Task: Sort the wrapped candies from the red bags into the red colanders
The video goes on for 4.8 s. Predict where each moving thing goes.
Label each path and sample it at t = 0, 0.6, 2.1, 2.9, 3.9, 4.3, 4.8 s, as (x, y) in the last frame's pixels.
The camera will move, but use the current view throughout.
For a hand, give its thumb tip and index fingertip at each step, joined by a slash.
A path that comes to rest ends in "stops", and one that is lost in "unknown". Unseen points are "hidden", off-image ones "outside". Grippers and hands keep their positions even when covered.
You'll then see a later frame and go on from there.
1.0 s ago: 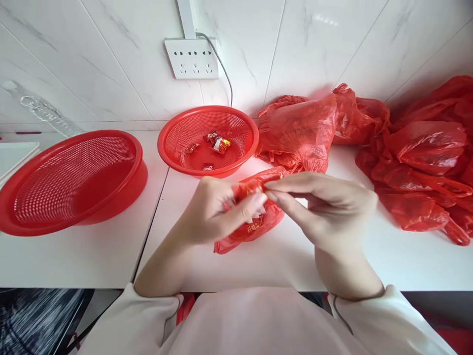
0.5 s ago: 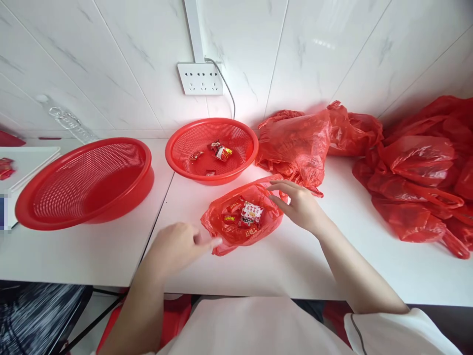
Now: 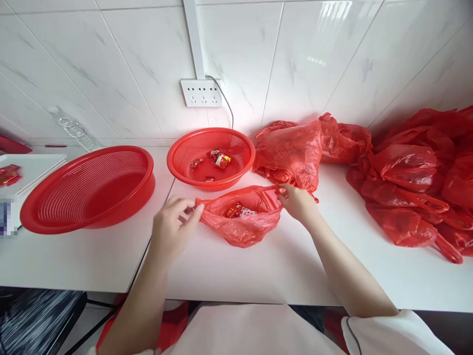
red plastic bag: (240, 217) (257, 180) (242, 202) (260, 231) outside outside hidden
left hand: (199, 208)/(196, 210) (223, 150)/(213, 114) (233, 183)/(245, 180) (215, 200)/(214, 202) (227, 195)/(226, 198) (232, 200)/(231, 206) (231, 201)/(231, 208)
right hand: (283, 194)/(279, 185) (294, 130)/(285, 124) (248, 176)/(239, 173) (279, 199)/(277, 194) (457, 147)/outside (357, 145)/(351, 141) (301, 104)/(297, 103)

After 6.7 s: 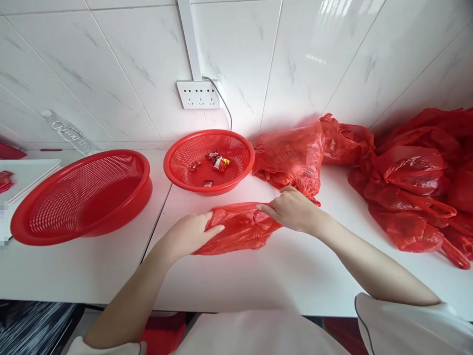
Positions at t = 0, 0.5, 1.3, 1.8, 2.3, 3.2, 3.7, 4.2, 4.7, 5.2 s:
red plastic bag: (236, 229) (234, 232) (241, 230) (239, 232) (234, 219) stops
red plastic colander: (209, 162) (209, 162) (209, 162) (209, 162) (210, 161) (215, 131) (219, 141) (212, 141) (216, 141) (245, 145)
small red candy with white pattern: (208, 183) (208, 183) (208, 183) (208, 183) (208, 183) hidden hidden (237, 170) (242, 183) (233, 201)
red and gold candy packet: (194, 166) (194, 166) (194, 166) (194, 166) (194, 166) (194, 166) (194, 166) (194, 166) (194, 166) (219, 186)
left hand: (215, 219)/(210, 219) (216, 225)/(212, 221) (212, 240)/(226, 216) (224, 231)/(231, 214) (195, 188)/(200, 188) (209, 193)/(210, 181) (213, 195)/(212, 184) (210, 193)/(208, 183) (212, 194)/(211, 184) (226, 204)/(222, 190)
right hand: (262, 208)/(289, 217) (253, 227)/(243, 220) (268, 228)/(248, 211) (252, 232)/(236, 214) (233, 220)/(229, 219) unknown

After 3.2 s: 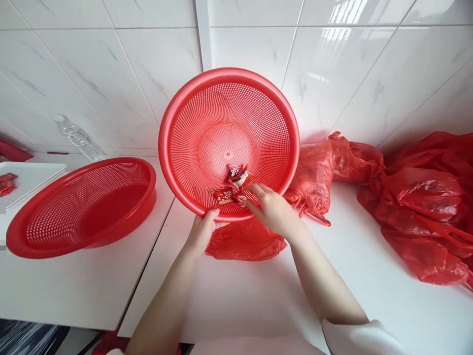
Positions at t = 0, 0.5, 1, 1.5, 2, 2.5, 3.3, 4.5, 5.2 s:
red plastic colander: (228, 145) (231, 154) (224, 153) (227, 154) (257, 159) (243, 151) (221, 139) (227, 141) (227, 138)
small red candy with white pattern: hidden hidden (251, 186) (258, 201) (250, 220) stops
red and gold candy packet: (223, 195) (223, 195) (223, 195) (223, 195) (227, 196) (258, 178) (256, 176) (263, 178) (279, 208)
left hand: (219, 208)/(220, 194) (222, 209)/(221, 197) (219, 207)/(217, 196) (221, 208)/(219, 197) (235, 220)/(231, 204) unknown

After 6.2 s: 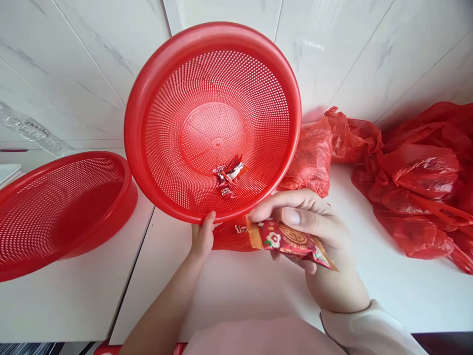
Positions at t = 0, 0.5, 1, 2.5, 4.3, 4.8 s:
red plastic colander: (213, 124) (205, 128) (197, 131) (224, 139) (216, 142) (196, 135)
red and gold candy packet: (288, 241) (261, 234) (242, 225) stops
dark red wrapped candy: (223, 182) (223, 182) (223, 182) (226, 204) (236, 225) (236, 225)
red, white and yellow candy packet: (235, 171) (235, 171) (235, 171) (235, 171) (236, 208) (234, 187)
right hand: (280, 212)/(255, 217) (271, 229)/(246, 201) unknown

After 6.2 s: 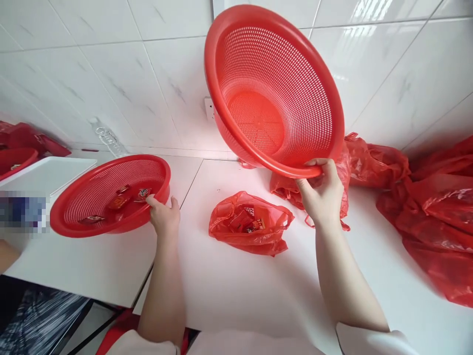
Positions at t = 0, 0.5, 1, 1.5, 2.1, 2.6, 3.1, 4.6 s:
red plastic bag: (249, 225) (249, 225) (249, 225) (249, 225) (249, 225) (250, 226) (271, 199) (256, 206)
red plastic colander: (272, 97) (256, 89) (88, 264) (84, 246) (97, 213) stops
red plastic colander: (112, 195) (183, 170) (195, 170) (207, 171) (206, 167) stops
left hand: (174, 197)/(156, 196) (202, 195)/(188, 188) unknown
right hand: (295, 174)/(306, 166) (290, 179)/(303, 167) (179, 276)/(178, 250) (144, 255)/(149, 235) (166, 257)/(158, 250) (288, 225)/(292, 236) (352, 141)/(353, 139) (289, 213)/(282, 217)

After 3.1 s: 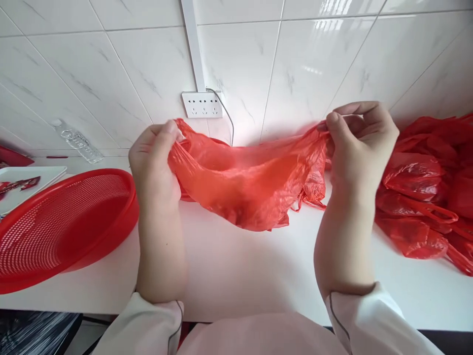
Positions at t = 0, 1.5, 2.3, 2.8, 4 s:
red plastic bag: (248, 185) (238, 198) (244, 203) (260, 176) (419, 165)
left hand: (177, 130)/(182, 142) (248, 180)/(254, 180) (237, 178)/(251, 167) (209, 159)/(212, 173) (223, 181)/(222, 183)
right hand: (316, 128)/(317, 126) (269, 200)/(263, 203) (266, 173)/(258, 170) (331, 158)/(333, 149) (465, 162)/(445, 144)

